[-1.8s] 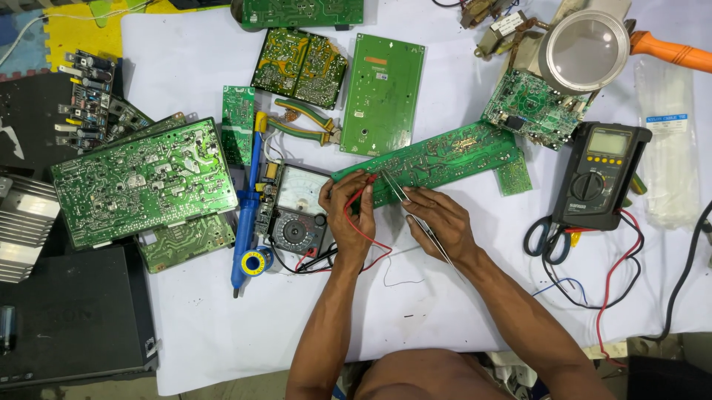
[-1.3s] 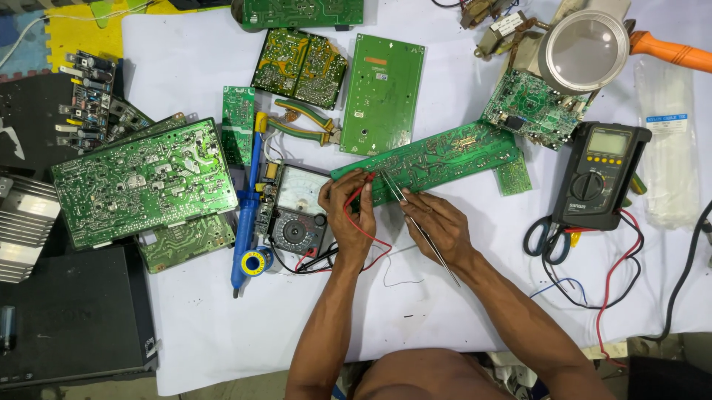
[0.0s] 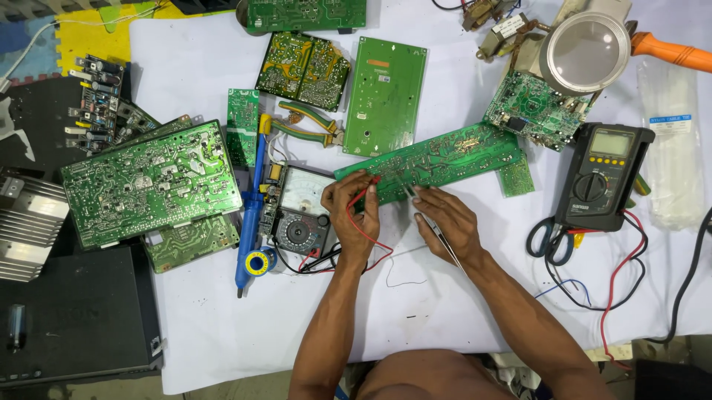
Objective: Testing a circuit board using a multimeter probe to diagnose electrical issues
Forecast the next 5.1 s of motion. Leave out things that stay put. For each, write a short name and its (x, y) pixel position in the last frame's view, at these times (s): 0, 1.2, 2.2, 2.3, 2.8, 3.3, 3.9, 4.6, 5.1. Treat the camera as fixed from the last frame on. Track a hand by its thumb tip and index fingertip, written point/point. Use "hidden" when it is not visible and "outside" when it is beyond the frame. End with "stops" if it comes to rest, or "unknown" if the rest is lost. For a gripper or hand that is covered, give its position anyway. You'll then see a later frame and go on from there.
long green circuit board: (431, 164) (431, 164) (431, 166) (432, 166) (431, 166) (431, 166) (433, 167) (402, 194) (399, 195)
long metal tweezers: (431, 224) (437, 228) (436, 225) (435, 222) (433, 221) (443, 222) (439, 224) (448, 220) (457, 226)
red multimeter probe: (364, 191) (365, 195) (373, 195) (374, 194) (372, 195) (378, 194) (387, 191) (341, 206) (385, 202)
left hand: (373, 183)/(369, 188) (379, 185)/(378, 182) (385, 183)/(382, 177) (386, 182)/(383, 178) (388, 182)/(385, 177) (392, 184)/(390, 174) (400, 177)/(396, 168) (359, 202)/(353, 203) (401, 190)/(397, 183)
right hand: (416, 213)/(412, 203) (416, 214)/(416, 203) (422, 206)/(421, 196) (421, 208)/(419, 198) (418, 211)/(416, 201) (425, 207)/(425, 197) (422, 206)/(422, 196) (423, 210)/(425, 194) (432, 212)/(438, 201)

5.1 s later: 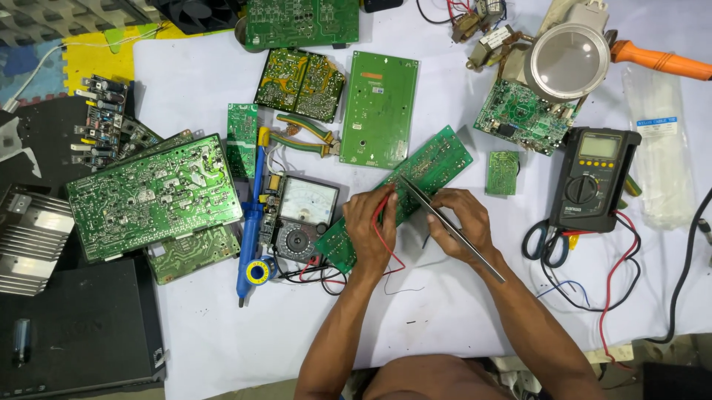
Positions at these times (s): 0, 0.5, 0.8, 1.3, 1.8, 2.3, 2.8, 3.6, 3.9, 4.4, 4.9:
long green circuit board: (394, 200) (402, 190) stops
long metal tweezers: (452, 229) (449, 224) (439, 225) (445, 228) (447, 226) (439, 226) (455, 221) (454, 225) (455, 221) (458, 208) (453, 203)
red multimeter probe: (380, 207) (372, 189) (375, 191) (377, 192) (376, 192) (374, 193) (382, 197) stops
left hand: (396, 195)/(392, 187) (387, 179)/(387, 175) (392, 182)/(390, 177) (395, 183)/(393, 177) (390, 182)/(390, 178) (389, 182)/(388, 178) (398, 184)/(397, 178) stops
right hand: (427, 215)/(432, 205) (426, 208)/(423, 195) (417, 207)/(413, 195) (423, 208)/(416, 195) (421, 209)/(412, 198) (417, 209)/(409, 195) (430, 199)/(426, 183) (428, 203)/(424, 192) (436, 194)/(434, 181) (443, 182)/(442, 168) (443, 181)/(438, 167)

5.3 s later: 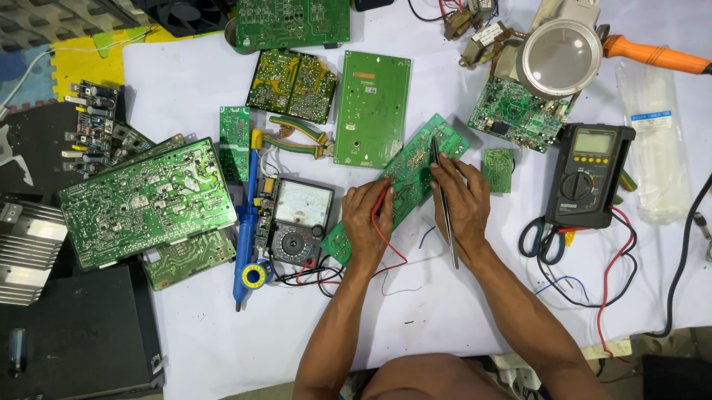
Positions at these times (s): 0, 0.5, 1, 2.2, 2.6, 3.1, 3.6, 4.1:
long metal tweezers: (445, 202) (442, 231) (443, 232) (446, 229) (450, 227) (447, 232) (452, 229) (452, 223)
right hand: (434, 178)/(430, 164) (413, 210)/(411, 197) (416, 211)/(411, 201) (419, 211)/(413, 200) (420, 210)/(415, 200) (418, 213)/(412, 204) (421, 210)/(418, 202) (426, 203)/(425, 194)

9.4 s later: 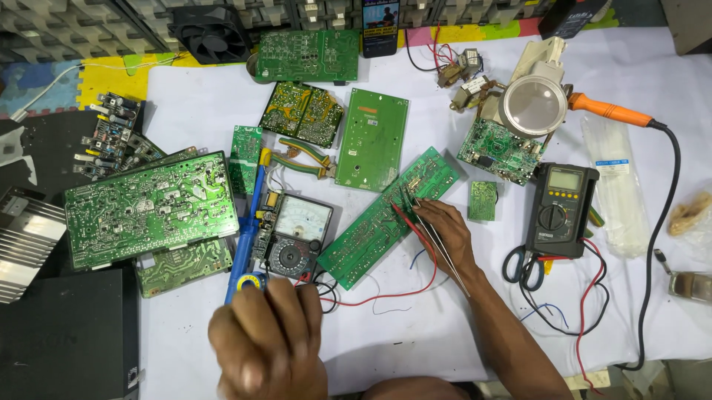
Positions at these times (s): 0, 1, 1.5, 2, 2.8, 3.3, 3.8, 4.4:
long metal tweezers: (435, 241) (444, 248) (449, 238) (442, 246) (440, 246) (439, 245) (433, 247) (433, 247)
red multimeter probe: (405, 219) (400, 233) (393, 226) (386, 219) (381, 222) (382, 216) stops
left hand: (295, 319)/(307, 341) (407, 242)/(408, 224) (405, 236)/(409, 228) (397, 211)/(395, 203) (395, 213)/(392, 205) (392, 211)/(389, 203) stops
right hand: (415, 224)/(414, 209) (415, 228)/(414, 218) (429, 216)/(428, 204) (417, 226)/(416, 215) stops

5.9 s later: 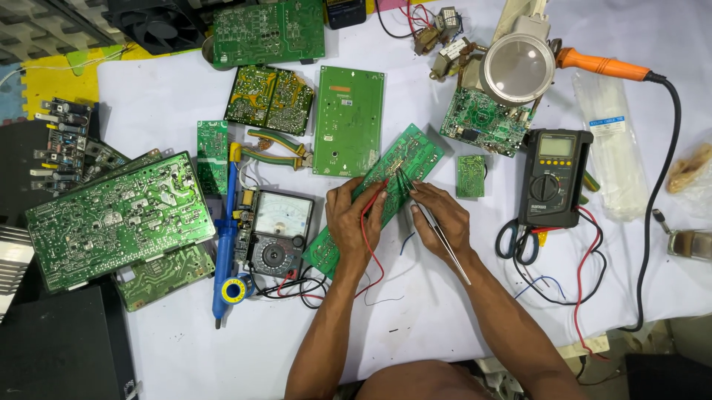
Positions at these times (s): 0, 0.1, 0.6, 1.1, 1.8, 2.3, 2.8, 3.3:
long metal tweezers: (433, 227) (430, 227) (426, 229) (431, 226) (430, 212) (428, 211) (426, 219) (423, 224)
red multimeter probe: (373, 200) (372, 200) (370, 202) (372, 200) (372, 201) (374, 199) (372, 200) (356, 200)
left hand: (384, 192)/(381, 183) (383, 192)/(382, 184) (383, 193)/(379, 185) (384, 193)/(380, 184) (382, 193)/(379, 185) (385, 193)/(382, 184) (382, 191)/(378, 183) (366, 192)/(363, 186)
right hand: (411, 205)/(409, 196) (412, 204)/(410, 195) (407, 209)/(404, 199) (413, 199)/(410, 190) (413, 191)/(412, 176) (409, 189)/(407, 178) (402, 197)/(398, 185) (404, 201)/(399, 191)

